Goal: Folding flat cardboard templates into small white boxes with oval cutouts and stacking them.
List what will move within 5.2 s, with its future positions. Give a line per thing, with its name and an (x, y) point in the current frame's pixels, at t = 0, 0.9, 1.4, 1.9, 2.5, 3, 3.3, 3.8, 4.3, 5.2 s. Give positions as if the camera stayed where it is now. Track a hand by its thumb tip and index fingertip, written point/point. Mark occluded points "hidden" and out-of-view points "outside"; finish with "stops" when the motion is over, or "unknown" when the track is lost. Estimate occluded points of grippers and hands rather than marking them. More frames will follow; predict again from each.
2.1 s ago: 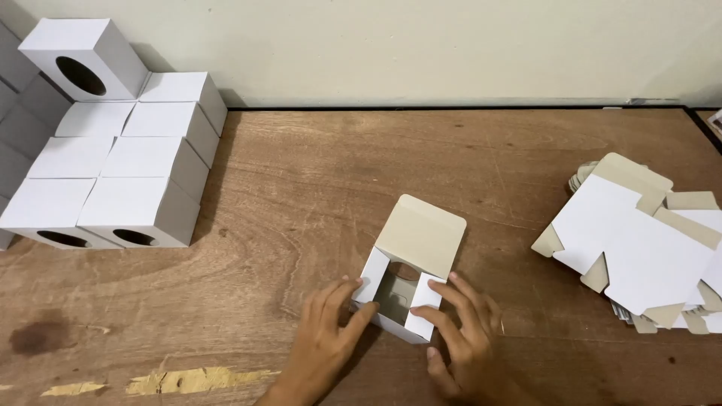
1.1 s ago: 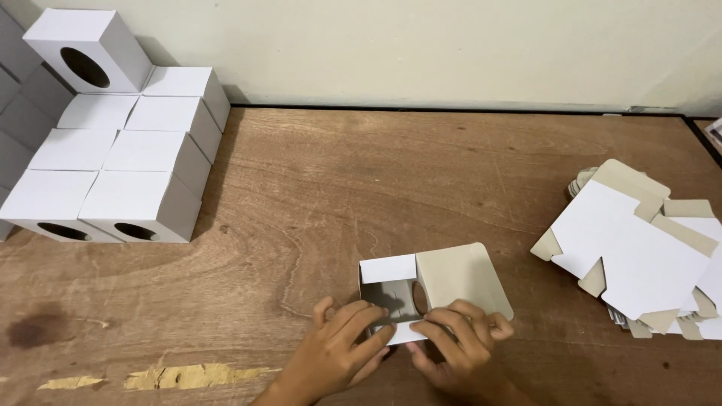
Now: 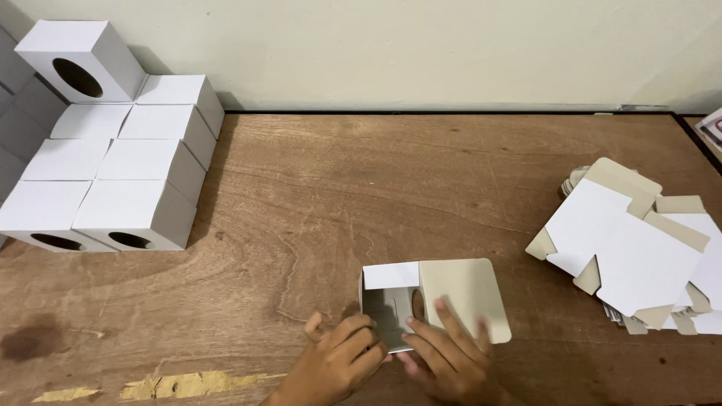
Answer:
right hand: (400, 348)/(405, 341) (400, 349)/(401, 350) (395, 360)/(400, 345) (398, 355)/(398, 342) (401, 350)/(404, 349) (401, 352)/(402, 347) (402, 352)/(403, 349) (397, 354)/(405, 350) (401, 354)/(401, 338) (397, 356)/(402, 357)

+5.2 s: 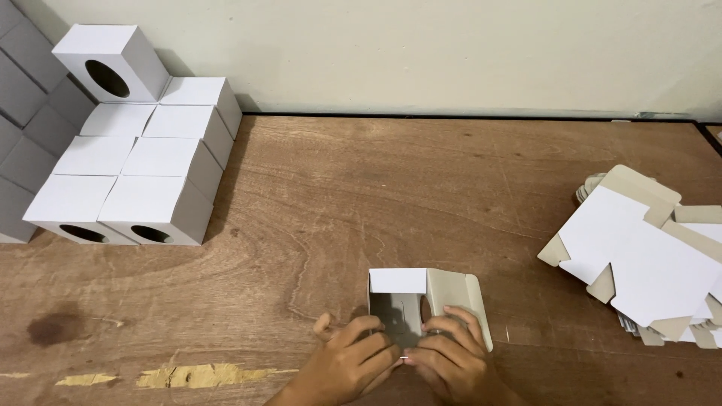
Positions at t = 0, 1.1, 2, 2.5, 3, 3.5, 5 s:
white cardboard box with oval cutout: (399, 312) (399, 328) (396, 331) (397, 331) (400, 330) (400, 328) (402, 318)
left hand: (398, 352)/(392, 354) (409, 375)/(391, 372) (405, 377)/(383, 376) (405, 384)/(384, 366) (395, 391)/(391, 353) (379, 394)/(386, 323) (398, 357)/(387, 329)
right hand: (406, 356)/(411, 357) (415, 369)/(418, 367) (402, 390)/(408, 371) (411, 379)/(413, 372) (407, 379)/(408, 373) (403, 377)/(392, 357) (428, 349)/(415, 327)

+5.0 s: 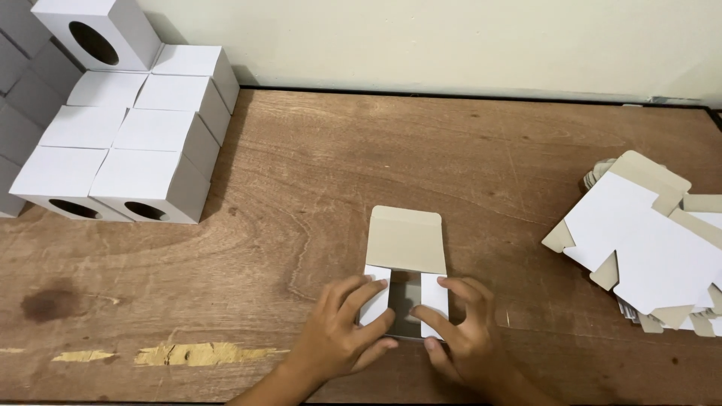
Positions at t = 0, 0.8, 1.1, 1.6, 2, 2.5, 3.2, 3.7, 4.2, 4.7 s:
white cardboard box with oval cutout: (405, 302) (401, 306) (407, 303) (409, 308) (406, 307) (408, 319) (409, 329) (409, 325) (410, 319) (413, 315)
left hand: (400, 341)/(389, 313) (377, 310)/(343, 249) (375, 313)/(361, 265) (382, 338)/(380, 303) (389, 332)/(387, 322) (407, 355)/(399, 356) (384, 361)/(408, 364) (402, 357)/(404, 352) (381, 341)/(393, 341) (387, 327)/(391, 330)
right hand: (431, 334)/(417, 311) (431, 335)/(416, 311) (427, 335)/(448, 297) (439, 344)/(447, 308) (441, 334)/(441, 322) (425, 347)/(423, 345) (423, 356)/(423, 356) (423, 362)/(436, 349) (431, 353)/(444, 338) (441, 340)/(440, 338)

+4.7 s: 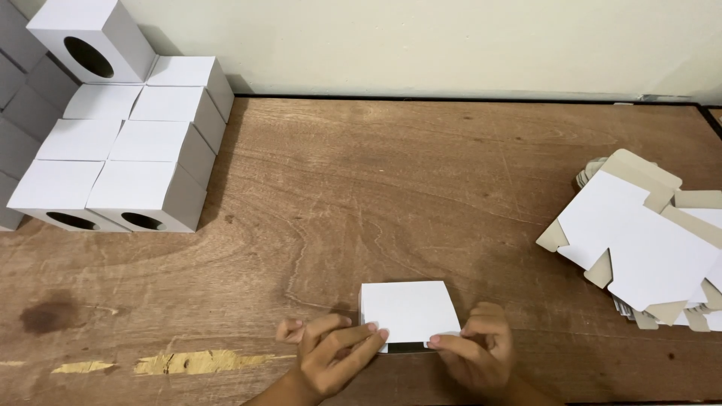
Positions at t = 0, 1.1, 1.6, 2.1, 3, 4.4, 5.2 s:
white cardboard box with oval cutout: (407, 317) (406, 305) (405, 306) (405, 307) (405, 308) (409, 316) (397, 259)
left hand: (382, 329)/(385, 332) (384, 328)/(372, 317) (383, 330)/(369, 325) (386, 337)/(374, 328) (386, 336)/(386, 312) (390, 339)/(412, 317) (370, 319)/(371, 277)
right hand: (435, 340)/(435, 338) (435, 327)/(439, 318) (433, 328)/(437, 325) (433, 334)/(433, 331) (434, 334)/(430, 336) (433, 329)/(431, 290) (440, 344)/(472, 299)

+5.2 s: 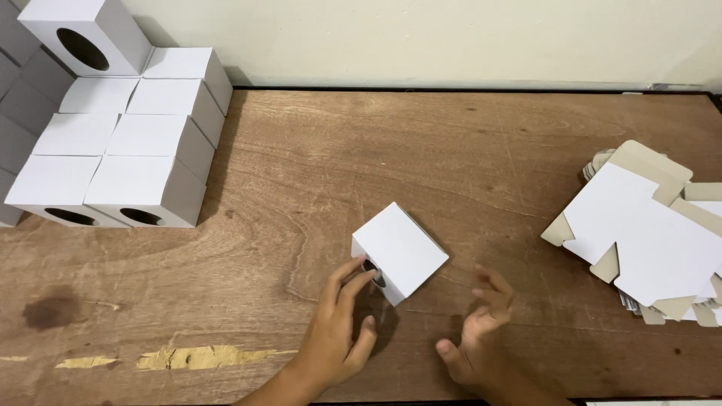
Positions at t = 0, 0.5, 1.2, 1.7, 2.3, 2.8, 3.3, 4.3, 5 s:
white cardboard box with oval cutout: (399, 254) (404, 257) (403, 298) (406, 301) (413, 306) outside outside (73, 2) (90, 10)
left hand: (372, 315)/(373, 272) (390, 328)/(396, 290) (387, 316)/(361, 253) (389, 321)/(369, 266) (390, 319)/(364, 256) (378, 347)/(347, 261) (317, 312)/(273, 222) (98, 67)/(55, 4) (121, 34)/(106, 16)
right hand: (443, 339)/(476, 294) (405, 332)/(437, 270) (432, 323)/(452, 268) (418, 326)/(444, 269) (416, 329)/(447, 272) (413, 334)/(453, 290) (353, 305)/(383, 243) (177, 45)/outside (165, 47)/outside

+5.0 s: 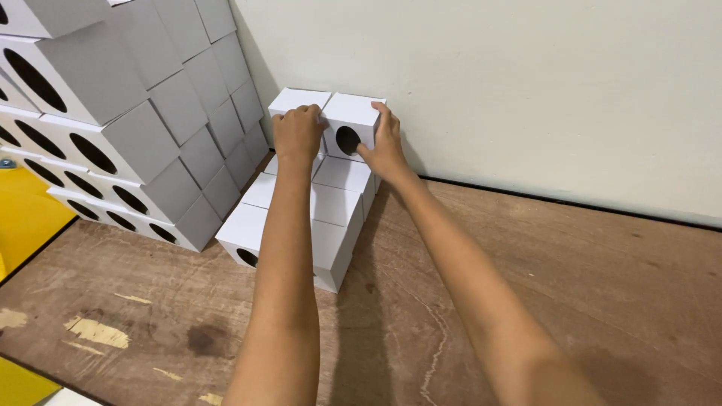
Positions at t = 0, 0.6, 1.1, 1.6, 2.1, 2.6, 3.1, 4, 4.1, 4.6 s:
white cardboard box with oval cutout: (353, 127) (355, 127) (357, 129) (360, 129) (400, 174) stops
left hand: (322, 128)/(317, 115) (312, 125)/(312, 105) (322, 128)/(306, 113) (319, 129)/(301, 101) (473, 207)/(458, 192) outside/(690, 311) outside outside outside/(699, 381) outside/(605, 357)
right hand: (360, 145)/(373, 103) (359, 145)/(380, 102) (361, 144)/(382, 104) (361, 153)/(395, 111) (464, 217)/(463, 196) outside outside outside outside outside/(693, 384)

